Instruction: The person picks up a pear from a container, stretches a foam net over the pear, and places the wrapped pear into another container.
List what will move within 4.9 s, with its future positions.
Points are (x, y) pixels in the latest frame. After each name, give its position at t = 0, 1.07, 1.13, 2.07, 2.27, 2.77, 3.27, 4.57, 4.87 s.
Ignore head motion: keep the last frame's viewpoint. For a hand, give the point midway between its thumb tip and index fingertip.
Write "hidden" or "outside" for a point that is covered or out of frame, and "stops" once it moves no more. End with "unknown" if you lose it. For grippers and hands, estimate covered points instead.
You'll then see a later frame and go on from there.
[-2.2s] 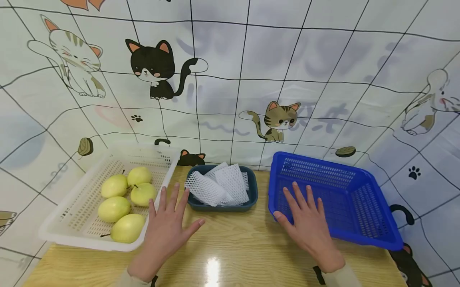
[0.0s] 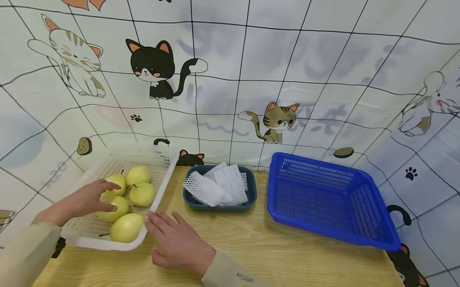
yellow pear: (114, 209) hidden hidden hidden (115, 196) (118, 184) (140, 175) (213, 226) (220, 235)
right hand: (151, 237) (150, 239) (151, 239) (150, 239) (150, 239) (170, 230) (205, 212) (241, 221) (242, 227)

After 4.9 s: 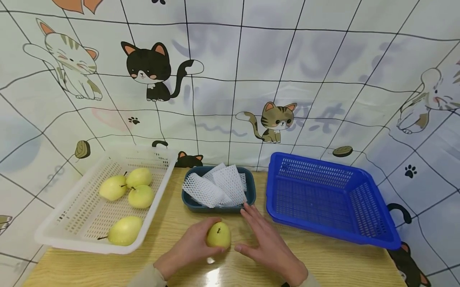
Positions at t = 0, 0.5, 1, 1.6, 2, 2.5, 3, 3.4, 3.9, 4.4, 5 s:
white foam net: (203, 190) (203, 190) (203, 190) (204, 188) (209, 191) (223, 190) (227, 202) (223, 207) (224, 224) (225, 228) (219, 228)
left hand: (225, 235) (230, 239) (229, 240) (209, 219) (210, 208) (199, 193) (210, 199) (210, 197) (216, 200) (223, 203) (221, 203)
right hand: (241, 228) (239, 210) (221, 197) (217, 194) (225, 189) (248, 189) (251, 204) (242, 223) (240, 218) (232, 202) (234, 212)

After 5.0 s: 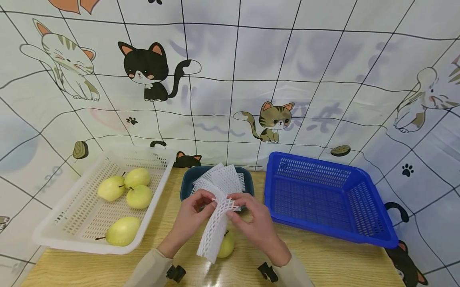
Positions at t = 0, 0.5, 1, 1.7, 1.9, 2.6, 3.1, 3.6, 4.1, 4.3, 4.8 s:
white foam net: (216, 227) (223, 219) (222, 218) (222, 220) (223, 221) (224, 233) (222, 237) (222, 241) stops
left hand: (218, 202) (215, 200) (225, 207) (215, 207) (215, 206) (218, 217) (213, 219) (211, 223) stops
right hand: (232, 211) (238, 204) (236, 203) (237, 206) (237, 208) (239, 219) (233, 224) (232, 226) (234, 227) (235, 229) (237, 230)

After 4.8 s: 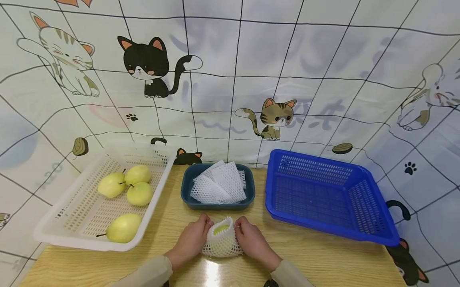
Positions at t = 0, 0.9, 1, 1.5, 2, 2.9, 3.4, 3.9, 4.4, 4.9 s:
yellow pear: (222, 239) (222, 240) (222, 240) (222, 241) (222, 242) (223, 241) (223, 239) (220, 231) (220, 222) (218, 217)
white foam net: (221, 239) (222, 240) (222, 240) (222, 241) (222, 242) (223, 241) (223, 238) (220, 231) (220, 222) (218, 219)
left hand: (215, 223) (212, 230) (212, 231) (213, 228) (207, 230) (226, 241) (227, 238) (223, 228) (224, 217) (222, 215)
right hand: (238, 227) (237, 234) (236, 234) (235, 233) (241, 235) (228, 243) (229, 241) (240, 236) (238, 231) (235, 242)

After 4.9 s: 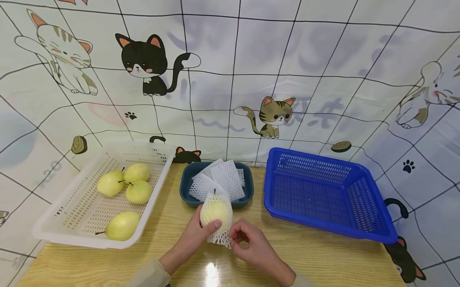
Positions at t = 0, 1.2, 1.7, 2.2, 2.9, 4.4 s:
yellow pear: (216, 215) (228, 219) (231, 215) (234, 213) (234, 213) (295, 195)
white foam net: (216, 218) (228, 220) (231, 215) (234, 214) (234, 214) (295, 196)
left hand: (220, 213) (223, 206) (221, 222) (219, 227) (225, 212) (275, 224)
right hand: (233, 240) (236, 210) (242, 207) (244, 205) (243, 204) (305, 186)

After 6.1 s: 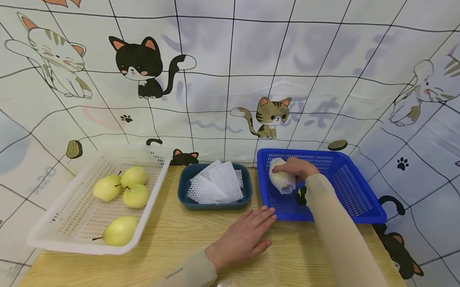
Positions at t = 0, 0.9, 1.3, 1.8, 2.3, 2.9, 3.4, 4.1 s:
right hand: (283, 170) (279, 174) (287, 175) (283, 175) (286, 171) (290, 157) (282, 176) (259, 188)

